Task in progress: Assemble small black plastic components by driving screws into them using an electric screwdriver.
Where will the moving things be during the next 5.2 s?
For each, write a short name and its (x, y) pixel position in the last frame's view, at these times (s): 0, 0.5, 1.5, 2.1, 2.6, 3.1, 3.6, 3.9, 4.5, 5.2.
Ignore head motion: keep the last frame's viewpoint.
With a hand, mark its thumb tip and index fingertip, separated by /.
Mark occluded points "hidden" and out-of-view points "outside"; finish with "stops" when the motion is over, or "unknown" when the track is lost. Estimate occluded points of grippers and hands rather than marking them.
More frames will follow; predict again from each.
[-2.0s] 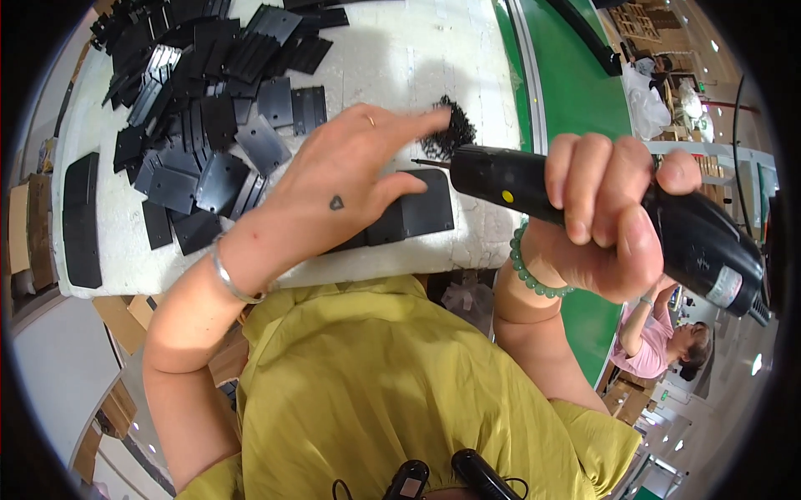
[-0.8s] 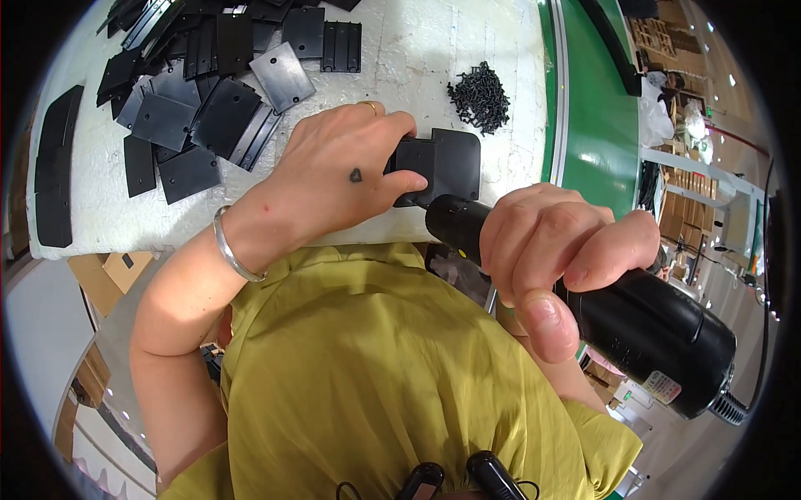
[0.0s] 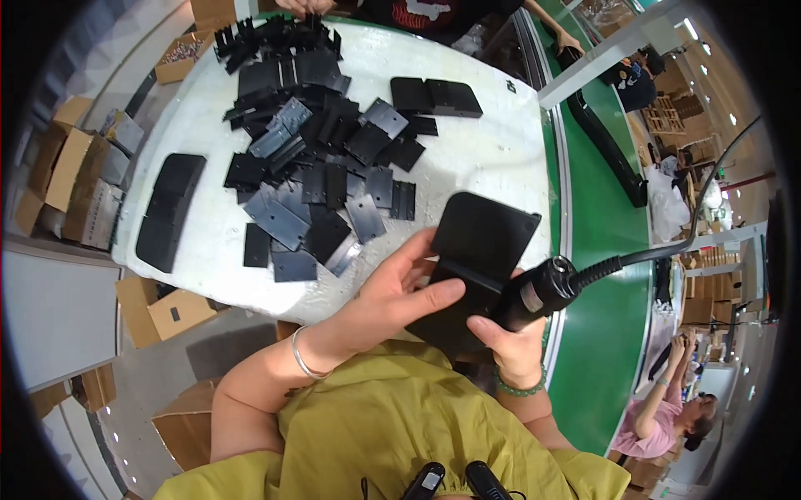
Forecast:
black electric screwdriver: (528, 297) (540, 274) (516, 256) (573, 306) (611, 310) (604, 303) (599, 307) (595, 302) (596, 304) (573, 277)
long black plastic assembly: (473, 272) (466, 254) hidden hidden hidden hidden hidden hidden hidden hidden
long black plastic assembly: (169, 210) (169, 210) (182, 447) hidden hidden hidden hidden hidden hidden hidden
long black plastic assembly: (436, 96) (436, 96) (436, 96) (436, 96) (420, 28) (426, 76) (402, 81) (406, 72) (403, 65) (491, 310)
small black cover plate: hidden hidden hidden hidden hidden (463, 176) (449, 105) (416, 93) (406, 83) (438, 278)
left hand: (457, 276)/(462, 248) (381, 322)/(388, 275) (176, 474)/(179, 473) (397, 120)/(396, 98) (443, 71)/(448, 47) (439, 116)/(436, 102) (441, 120)/(444, 105) (408, 102)/(405, 89) (395, 88)/(397, 75) (444, 306)/(439, 283)
right hand: (467, 325)/(496, 270) (492, 311)/(508, 245) (521, 237)/(513, 196) (561, 304)/(562, 267) (606, 307)/(612, 271) (600, 298)/(608, 263) (597, 299)/(602, 271) (591, 296)/(597, 268) (587, 298)/(594, 271) (531, 298)/(544, 263)

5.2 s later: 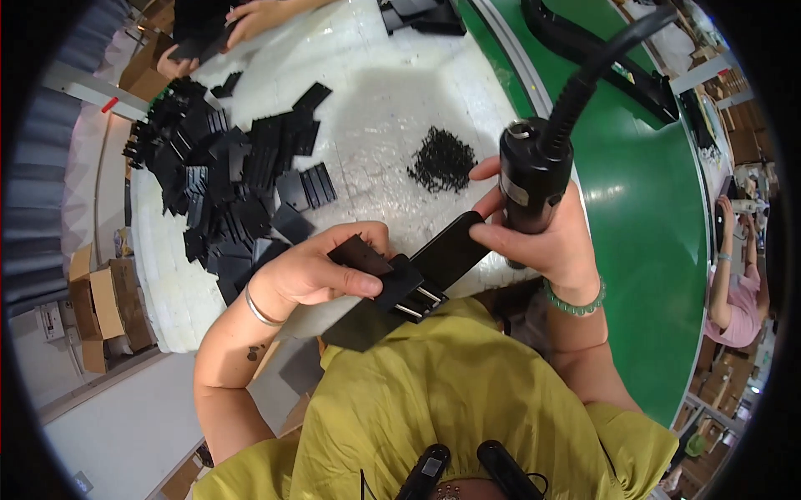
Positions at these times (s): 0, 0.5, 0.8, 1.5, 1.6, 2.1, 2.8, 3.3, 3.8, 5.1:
black electric screwdriver: (532, 181) (468, 194) (469, 191) (544, 194) (545, 195) (549, 200) (545, 202) (549, 203) (555, 223) (579, 223)
long black plastic assembly: (407, 282) (388, 270) (389, 274) (390, 272) (391, 272) (394, 274) (391, 276) (392, 274) (384, 274) (366, 224)
small black cover plate: (360, 257) (340, 231) (344, 225) (373, 268) (383, 276) (385, 274) (385, 275) (386, 274) (384, 269) (357, 223)
left hand: (372, 288)/(366, 262) (337, 247)/(339, 231) (337, 233)/(345, 218) (367, 274)/(363, 241) (379, 278)/(377, 252) (379, 274)/(385, 245) (384, 281)/(387, 253) (399, 303)/(388, 266) (395, 292)/(375, 228) (349, 215)/(344, 199)
right hand: (477, 236)/(482, 180) (450, 225)/(447, 193) (452, 227)/(451, 199) (494, 228)/(496, 181) (496, 228)/(498, 181) (499, 228)/(500, 181) (500, 225)/(500, 179) (504, 226)/(504, 177) (560, 214)/(560, 130) (573, 211)/(582, 138)

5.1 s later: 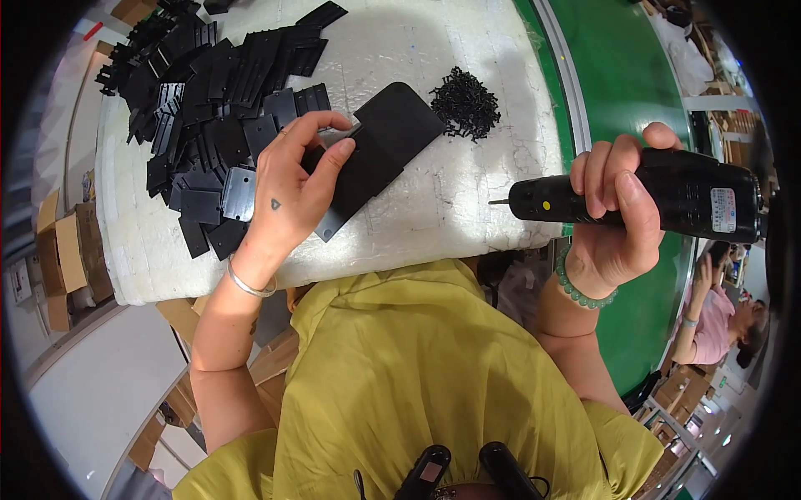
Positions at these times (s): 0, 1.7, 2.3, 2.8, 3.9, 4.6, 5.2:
black electric screwdriver: (632, 196) hidden (597, 120) (626, 135) (623, 192) (566, 197) (513, 213)
long black plastic assembly: (369, 156) (396, 201) (396, 201) (397, 214) stops
small black cover plate: (354, 156) (390, 193) (389, 194) hidden hidden (393, 197) (394, 199)
left hand: (346, 146)/(342, 127) (397, 203)/(377, 155) (389, 203)/(379, 168) (447, 151)/(452, 121) (456, 174)/(441, 152) (387, 192)/(366, 155) (398, 205)/(393, 174)

